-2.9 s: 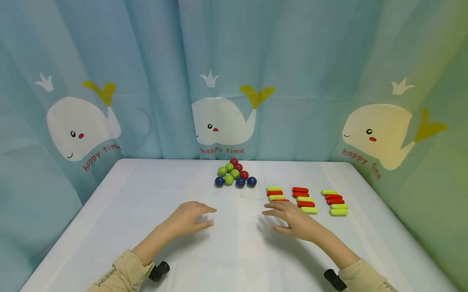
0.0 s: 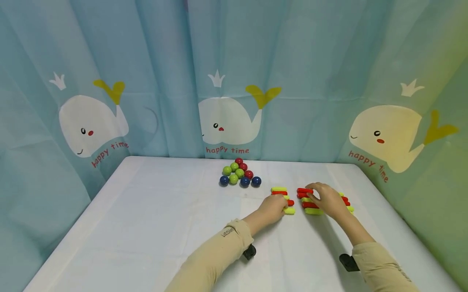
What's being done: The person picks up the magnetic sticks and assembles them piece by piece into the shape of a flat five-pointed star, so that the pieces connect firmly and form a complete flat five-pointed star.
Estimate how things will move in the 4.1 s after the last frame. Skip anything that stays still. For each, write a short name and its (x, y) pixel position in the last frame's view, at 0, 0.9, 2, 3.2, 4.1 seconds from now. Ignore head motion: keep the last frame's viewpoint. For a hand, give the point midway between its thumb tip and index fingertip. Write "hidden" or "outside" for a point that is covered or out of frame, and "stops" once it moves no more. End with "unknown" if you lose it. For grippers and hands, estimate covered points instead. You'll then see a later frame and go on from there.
yellow-green magnetic stick: (288, 211) (270, 214) (226, 199) (204, 204) (207, 209)
left hand: (293, 212) (281, 216) (237, 200) (214, 205) (217, 210)
right hand: (317, 192) (310, 196) (267, 192) (240, 177) (241, 181)

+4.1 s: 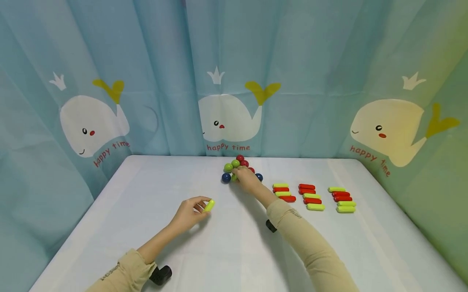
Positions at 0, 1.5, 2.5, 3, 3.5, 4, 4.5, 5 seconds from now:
yellow-green magnetic stick: (209, 206) (219, 200) (219, 211) (215, 215) (210, 222) (212, 227) (215, 226) (218, 225)
green magnetic ball: (235, 177) (225, 190) (221, 197) (215, 200) (210, 206) (212, 208) (215, 208) (217, 207)
left hand: (219, 207) (229, 202) (229, 210) (225, 209) (221, 212) (224, 211) (226, 210) (228, 209)
right hand: (243, 177) (236, 188) (249, 191) (273, 190) (286, 195) (293, 194) (292, 196) (290, 197)

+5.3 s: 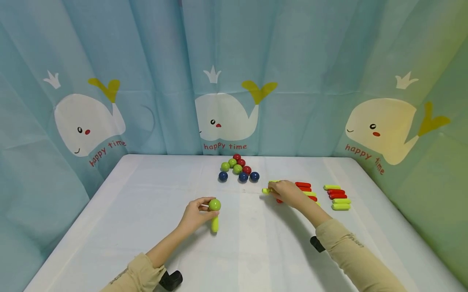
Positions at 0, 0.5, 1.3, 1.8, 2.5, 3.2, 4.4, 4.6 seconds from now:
yellow-green magnetic stick: (216, 223) (220, 221) (224, 218) (222, 217) (217, 212) stops
green magnetic ball: (214, 204) (218, 203) (221, 202) (216, 201) (210, 197) stops
yellow-green magnetic stick: (268, 191) (253, 192) (232, 195) (227, 193) (221, 188) stops
left hand: (226, 205) (229, 205) (232, 202) (228, 201) (223, 196) (221, 193) stops
right hand: (279, 193) (264, 194) (243, 193) (240, 184) (247, 168) (244, 167) (241, 168) (240, 169)

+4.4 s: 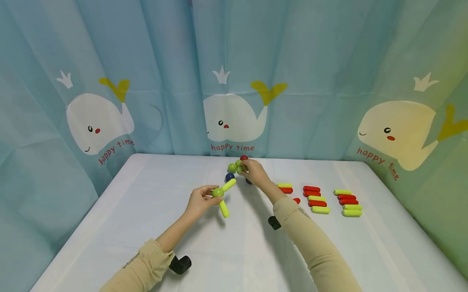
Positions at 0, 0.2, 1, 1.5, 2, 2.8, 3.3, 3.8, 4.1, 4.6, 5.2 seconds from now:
yellow-green magnetic stick: (224, 208) (223, 211) (223, 222) (223, 232) (222, 232) (225, 230) (226, 230) (224, 226) stops
green magnetic ball: (217, 193) (217, 195) (216, 206) (215, 218) (209, 221) (211, 223) hidden hidden hidden hidden hidden
yellow-green magnetic stick: (229, 185) (228, 186) (227, 196) (223, 206) (218, 211) (216, 211) (218, 207) (214, 206) stops
green magnetic ball: (241, 169) (239, 173) (236, 186) (229, 195) (225, 201) (221, 200) (221, 200) (216, 198) stops
dark blue magnetic ball: (250, 179) (250, 179) (250, 179) (250, 179) (250, 179) (250, 179) (250, 180) (251, 183) (251, 189) (247, 205) (238, 224)
left hand: (229, 193) (229, 195) (228, 207) (226, 220) (220, 225) (227, 223) (232, 231) (231, 227) stops
right hand: (249, 170) (247, 172) (246, 185) (239, 193) (235, 198) (260, 182) (260, 180) (259, 184) (259, 190) (256, 204) (247, 224)

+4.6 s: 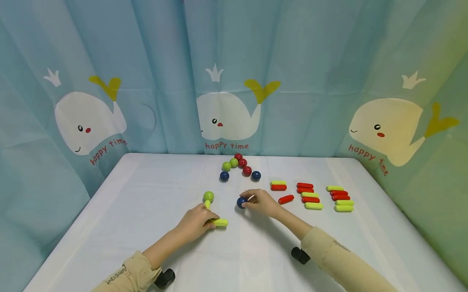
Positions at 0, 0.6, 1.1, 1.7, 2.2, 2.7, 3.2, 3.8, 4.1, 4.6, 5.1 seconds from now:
dark blue magnetic ball: (242, 203) (233, 221) (231, 230) (225, 232) stops
yellow-green magnetic stick: (278, 182) (278, 182) (278, 182) (278, 183) (278, 183) (276, 182) (270, 181) (247, 202) (238, 214) (235, 221) (235, 222)
left hand: (227, 223) (227, 224) (225, 228) (220, 228) (236, 231) stops
right hand: (251, 201) (242, 221) (246, 220) (281, 189) (290, 182) (286, 182) (280, 183) (256, 202) (247, 213) (244, 220) (244, 221)

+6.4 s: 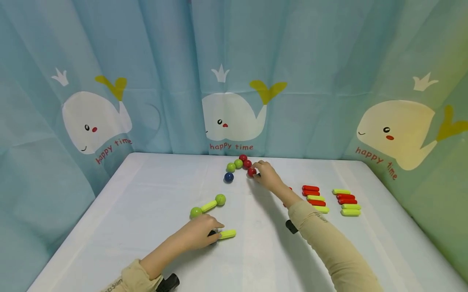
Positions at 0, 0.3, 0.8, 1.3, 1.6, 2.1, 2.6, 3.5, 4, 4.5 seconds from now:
yellow-green magnetic stick: hidden (201, 218) (200, 219) (200, 219) (199, 219) (199, 219) (199, 218) (200, 219) (200, 219) (200, 205)
green magnetic ball: (196, 213) (196, 213) (196, 214) (196, 213) (196, 214) (196, 214) (196, 213) (197, 214) (197, 213) (201, 197)
yellow-green magnetic stick: (209, 206) (209, 206) (209, 207) (210, 207) (210, 207) (209, 207) (209, 207) (210, 207) (211, 209) (214, 197)
yellow-green magnetic stick: (227, 234) (228, 234) (226, 236) (226, 236) (226, 236) (226, 236) (226, 235) (228, 237) (225, 241) (211, 231)
red magnetic ball: (252, 172) (251, 172) (251, 172) (250, 173) (250, 184) (251, 200) (246, 220) (242, 234) (239, 241) (223, 236)
left hand: (231, 232) (234, 240) (233, 240) (233, 240) (233, 240) (233, 240) (233, 239) (234, 240) (231, 245) (217, 232)
right hand: (262, 173) (261, 171) (258, 173) (259, 174) (258, 185) (260, 200) (254, 219) (250, 234) (255, 232) (280, 211)

